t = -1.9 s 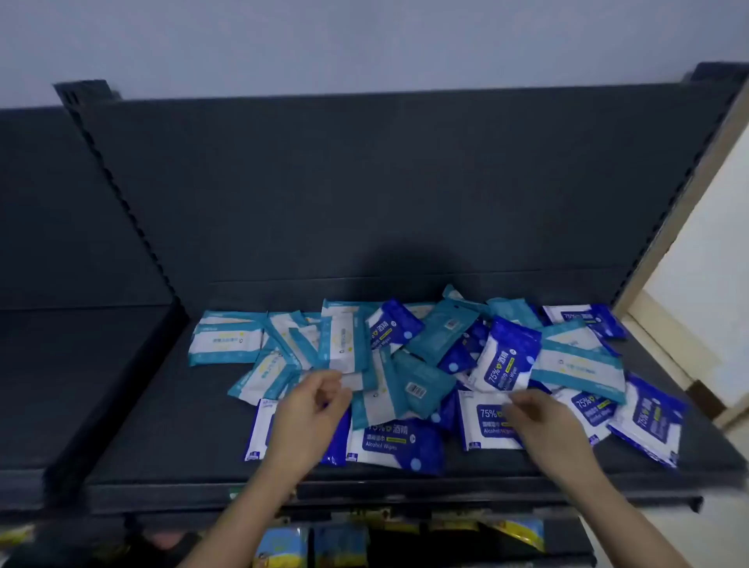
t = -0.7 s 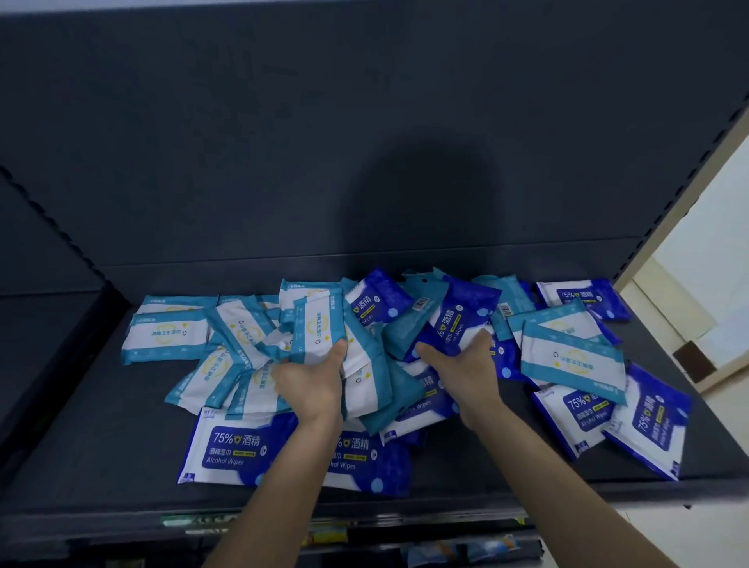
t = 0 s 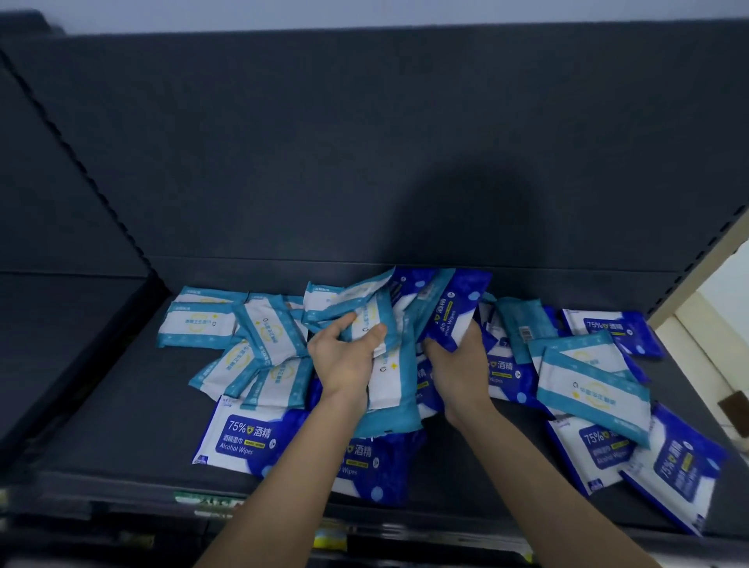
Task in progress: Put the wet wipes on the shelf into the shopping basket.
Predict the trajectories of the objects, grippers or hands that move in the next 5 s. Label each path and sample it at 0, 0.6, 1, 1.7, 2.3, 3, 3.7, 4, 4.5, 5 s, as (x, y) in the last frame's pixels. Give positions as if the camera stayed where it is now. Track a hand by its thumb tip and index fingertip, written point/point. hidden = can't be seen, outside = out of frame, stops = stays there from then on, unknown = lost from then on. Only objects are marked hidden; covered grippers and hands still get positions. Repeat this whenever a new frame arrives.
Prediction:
bunch of teal and blue wipe packs: (404, 340) (421, 292) (353, 285) outside outside outside outside stops
bunch of mostly teal wipe packs: (267, 351) (267, 351) (267, 351) (267, 351) (267, 351) (267, 351) (267, 351) (267, 351) (267, 351) (319, 346)
left hand: (392, 319)/(361, 311) (398, 263)/(361, 251) (319, 263)/(279, 250) outside outside outside outside (84, 504)/(90, 458) (249, 399)/(210, 372) (290, 341)/(243, 359)
right hand: (428, 337)/(445, 313) (446, 275)/(469, 247) (377, 270)/(406, 236) outside outside outside outside (191, 449)/(195, 450) (402, 373)/(422, 363) (425, 343)/(450, 355)

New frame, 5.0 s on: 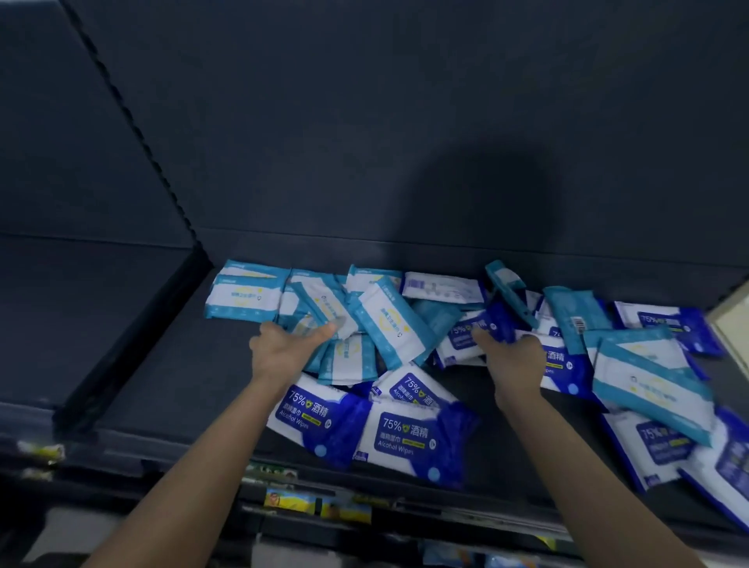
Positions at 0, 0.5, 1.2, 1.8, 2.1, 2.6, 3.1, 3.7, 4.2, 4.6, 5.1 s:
bunch of mostly teal wipe packs: (372, 326) (371, 324) (375, 318) (369, 280) (329, 298) (93, 369) outside outside outside outside hidden
left hand: (341, 320)/(289, 335) (360, 285)/(324, 283) (373, 321)/(359, 293) (358, 290)/(338, 267) (320, 313)/(297, 288) (73, 394)/(26, 367) outside outside outside (109, 494)/(115, 431) (329, 434)/(323, 350)
right hand: (475, 328)/(498, 342) (386, 307)/(445, 296) (392, 297)/(406, 283) (396, 260)/(419, 233) (357, 277)/(377, 247) (112, 334)/(128, 294) outside outside outside (202, 447)/(217, 426) (425, 439)/(451, 373)

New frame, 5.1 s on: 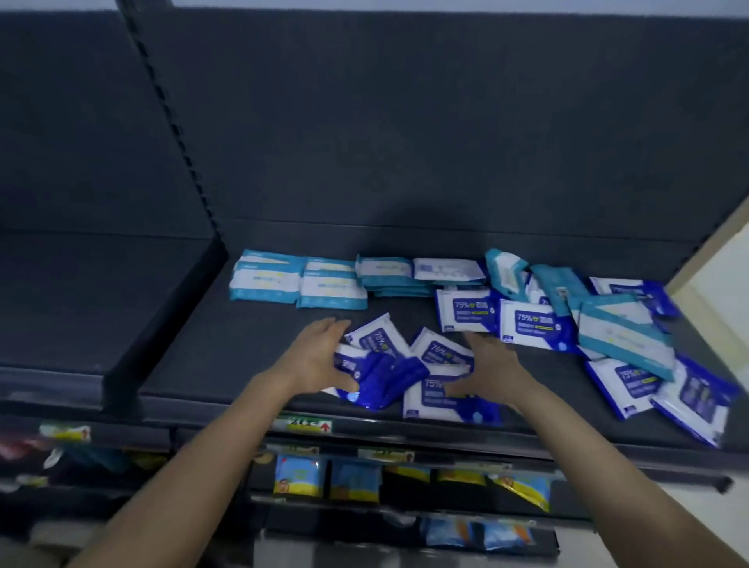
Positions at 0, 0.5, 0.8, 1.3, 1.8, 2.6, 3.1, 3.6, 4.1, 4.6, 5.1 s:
bunch of blue alcohol wipe packs: (404, 375) (415, 356) (474, 337) (630, 342) (663, 358) (588, 337) (595, 333) (515, 356) outside outside outside
left hand: (357, 388)/(345, 319) (381, 351)/(354, 338) (445, 312)/(431, 305) (579, 290)/(564, 298) (642, 331)/(617, 315) (538, 305)/(510, 315) (521, 308)/(507, 314) (432, 325)/(413, 335) (120, 495)/(80, 518) outside outside
right hand: (441, 387)/(459, 334) (447, 370)/(459, 351) (502, 343)/(519, 338) (696, 357)/(710, 377) (699, 367)/(714, 379) (613, 330)/(639, 335) (623, 316)/(635, 306) (519, 316)/(524, 287) (250, 455)/(271, 409) outside outside

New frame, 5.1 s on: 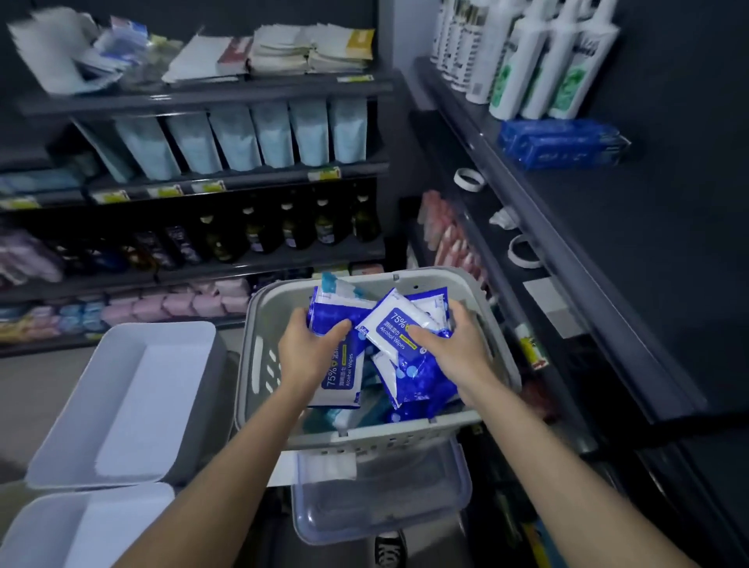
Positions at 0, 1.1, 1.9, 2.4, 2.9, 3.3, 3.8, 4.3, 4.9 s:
bunch of blue alcohol wipe packs: (380, 349) (348, 368) stops
left hand: (346, 316)/(325, 317) (496, 460)/(492, 404) outside unknown
right hand: (406, 327)/(427, 308) (560, 488)/(571, 458) unknown

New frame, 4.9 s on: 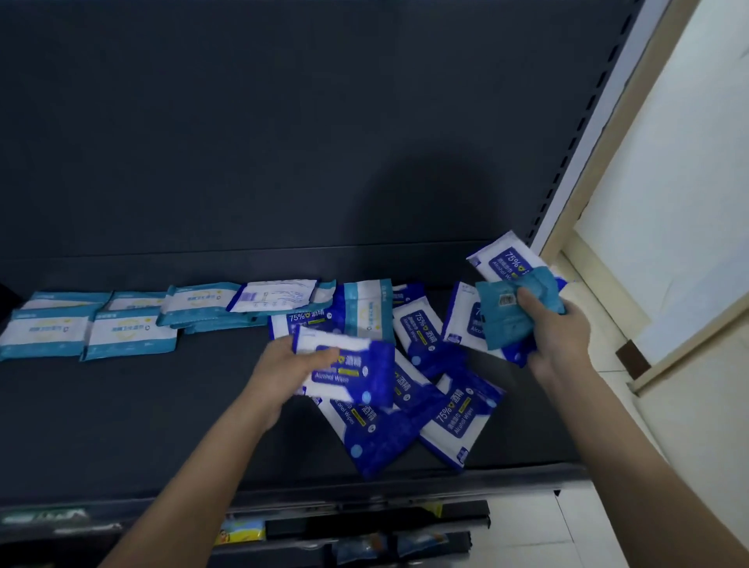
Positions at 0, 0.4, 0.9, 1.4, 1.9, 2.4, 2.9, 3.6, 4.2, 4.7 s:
bunch of blue wipe packs with one teal pack: (427, 369) (415, 389) (415, 369) (406, 359) (392, 324) (288, 326) outside hidden hidden outside
left hand: (339, 352)/(334, 347) (371, 393)/(359, 374) (380, 353)/(353, 335) (382, 346)/(360, 322) (364, 318)/(341, 302) (258, 327)/(232, 313) outside unknown
right hand: (519, 291)/(531, 293) (451, 360)/(479, 347) (438, 338)/(453, 321) (431, 327)/(444, 303) (423, 284)/(432, 256) (330, 270)/(335, 238) outside outside outside outside

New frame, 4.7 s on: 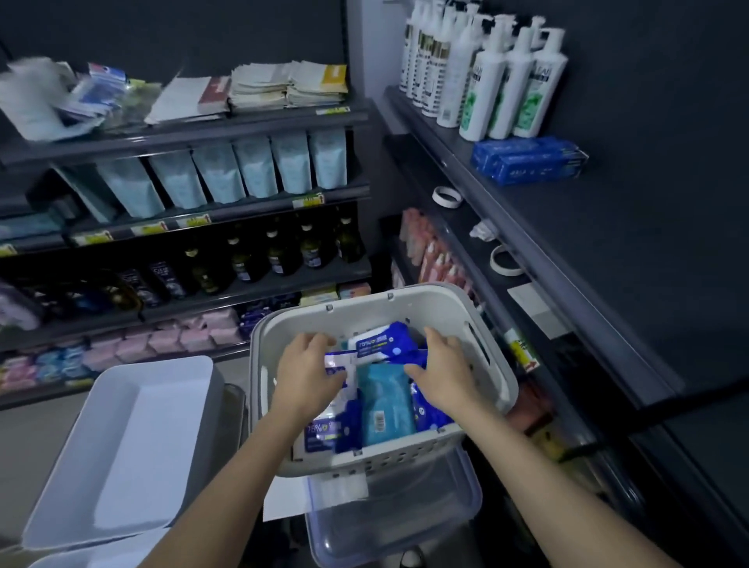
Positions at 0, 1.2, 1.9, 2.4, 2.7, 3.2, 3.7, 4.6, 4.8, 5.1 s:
bunch of blue wipe packs with one teal pack: (372, 392) (560, 434) hidden hidden hidden hidden hidden hidden hidden hidden
left hand: (342, 369)/(333, 339) outside outside outside outside outside outside outside outside outside
right hand: (406, 362)/(421, 334) outside outside outside unknown

